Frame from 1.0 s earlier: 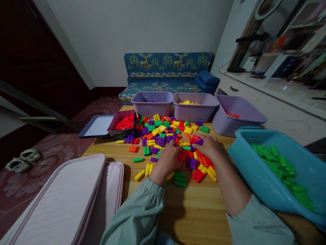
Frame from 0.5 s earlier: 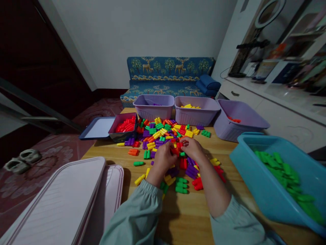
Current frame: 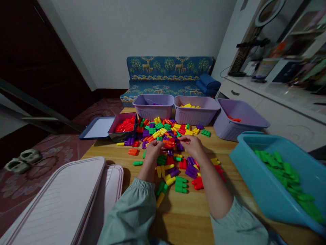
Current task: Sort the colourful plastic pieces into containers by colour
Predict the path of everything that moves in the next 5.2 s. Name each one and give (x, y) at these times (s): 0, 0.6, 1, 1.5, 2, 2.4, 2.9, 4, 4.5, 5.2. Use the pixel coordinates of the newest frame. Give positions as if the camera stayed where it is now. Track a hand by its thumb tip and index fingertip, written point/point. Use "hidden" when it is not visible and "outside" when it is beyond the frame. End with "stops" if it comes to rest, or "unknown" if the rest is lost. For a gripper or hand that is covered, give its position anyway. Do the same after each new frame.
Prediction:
handful of orange plastic pieces: (169, 144) (163, 147) (160, 149) (155, 151) (155, 150) hidden hidden (156, 150) (160, 144) (164, 145)
left hand: (166, 143)/(163, 145) (172, 151)/(172, 144) (170, 146)/(169, 146) (155, 138)/(159, 139) (157, 138)/(159, 138) (168, 138)/(168, 140) (162, 136)/(157, 137) (159, 135)/(162, 137) (147, 134)/(163, 132) (154, 131)/(165, 130)
right hand: (181, 143)/(179, 141) (178, 153)/(176, 147) (178, 146)/(173, 141) (180, 148)/(174, 143) (170, 140)/(171, 139) (165, 141)/(168, 149) (170, 144)/(170, 143) (186, 142)/(190, 143) (166, 143)/(167, 142) (159, 147)/(159, 144)

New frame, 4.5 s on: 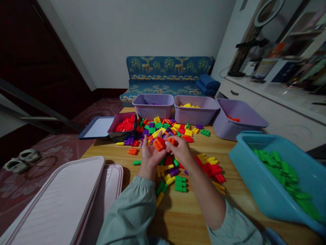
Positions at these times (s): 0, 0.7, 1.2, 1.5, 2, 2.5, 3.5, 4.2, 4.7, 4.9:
handful of orange plastic pieces: (159, 144) (163, 145) (193, 132) (209, 130) hidden hidden hidden hidden hidden hidden
left hand: (147, 134)/(162, 131) (154, 130)/(165, 130) (163, 139)/(163, 136) (165, 141)/(166, 138) (165, 142)/(167, 140) (165, 144)/(166, 141) (158, 141)/(160, 139) (149, 141)/(148, 135) stops
right hand: (166, 142)/(166, 142) (159, 146)/(158, 143) (192, 130)/(194, 129) (208, 126)/(211, 126) (241, 105)/(231, 103) unknown

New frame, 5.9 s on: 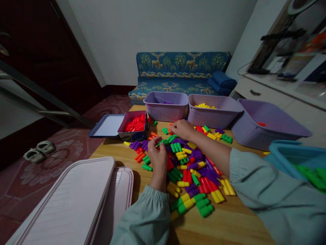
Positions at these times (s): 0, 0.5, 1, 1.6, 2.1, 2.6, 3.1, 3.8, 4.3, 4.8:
handful of yellow plastic pieces: hidden hidden hidden (206, 131) (178, 136) (177, 145) (185, 143) (184, 146) (178, 146) (172, 147)
left hand: (161, 144)/(161, 138) (162, 144)/(163, 139) (164, 144)/(166, 141) (168, 144)/(170, 140) (180, 141)/(178, 136) (181, 141)/(176, 140) (181, 138)/(182, 138) (188, 145)/(186, 146) unknown
right hand: (171, 128)/(173, 132) (175, 132)/(178, 130) (209, 136)/(209, 131) (201, 131)/(202, 130) (180, 147)/(176, 135) (195, 152)/(195, 144) (190, 141)/(189, 140) (196, 138)/(196, 142) (184, 142)/(184, 142) (225, 148)/(220, 140)

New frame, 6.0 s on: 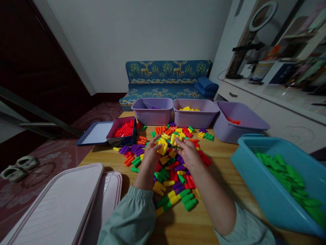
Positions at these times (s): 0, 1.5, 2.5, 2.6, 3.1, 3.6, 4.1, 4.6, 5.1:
handful of yellow plastic pieces: (166, 144) (172, 137) hidden hidden hidden hidden hidden hidden hidden
handful of purple plastic pieces: hidden hidden hidden hidden hidden (182, 156) (169, 145) (160, 148) (163, 149)
left hand: (164, 145)/(161, 135) (165, 144)/(162, 137) (167, 146)/(166, 141) (167, 147)/(167, 142) (177, 160)/(176, 151) (171, 161)/(174, 158) (166, 137)/(171, 141) (158, 139)/(162, 140) (163, 141)/(164, 140)
right hand: (175, 138)/(174, 139) (176, 132)/(176, 130) (187, 135)/(186, 133) (187, 142)/(184, 134) (188, 144)/(181, 141) (183, 164)/(179, 155) (172, 145)/(172, 143) (184, 141)/(182, 139) (188, 149)/(189, 148)

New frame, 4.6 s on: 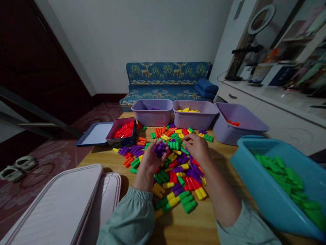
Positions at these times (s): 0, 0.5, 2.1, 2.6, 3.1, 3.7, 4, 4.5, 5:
handful of purple plastic pieces: (160, 149) (162, 150) (154, 101) hidden hidden hidden hidden hidden hidden
left hand: (158, 140)/(162, 141) (163, 142)/(164, 141) (146, 96)/(148, 95) unknown
right hand: (184, 142)/(182, 141) (188, 151)/(188, 149) (187, 136)/(182, 139) (186, 136)/(182, 139) (184, 137)/(180, 138) (171, 150)/(172, 142) (174, 141)/(176, 146) (166, 150)/(167, 141) (176, 141)/(178, 137)

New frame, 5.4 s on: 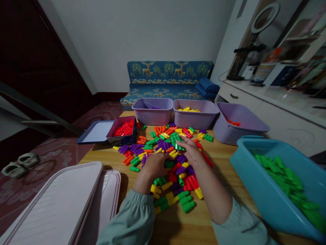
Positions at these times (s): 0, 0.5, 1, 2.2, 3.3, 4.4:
handful of green plastic pieces: (177, 142) (169, 144) (173, 146) (252, 134) hidden hidden
left hand: (168, 172)/(173, 160) (161, 144)/(161, 143) (168, 145)/(170, 150) (164, 147)/(163, 143) (165, 155)/(161, 144) (165, 145)/(164, 140)
right hand: (176, 141)/(177, 136) (171, 145)/(171, 140) (167, 145)/(169, 141) (266, 135)/(263, 131) (181, 146)/(177, 136) (173, 144)/(171, 143)

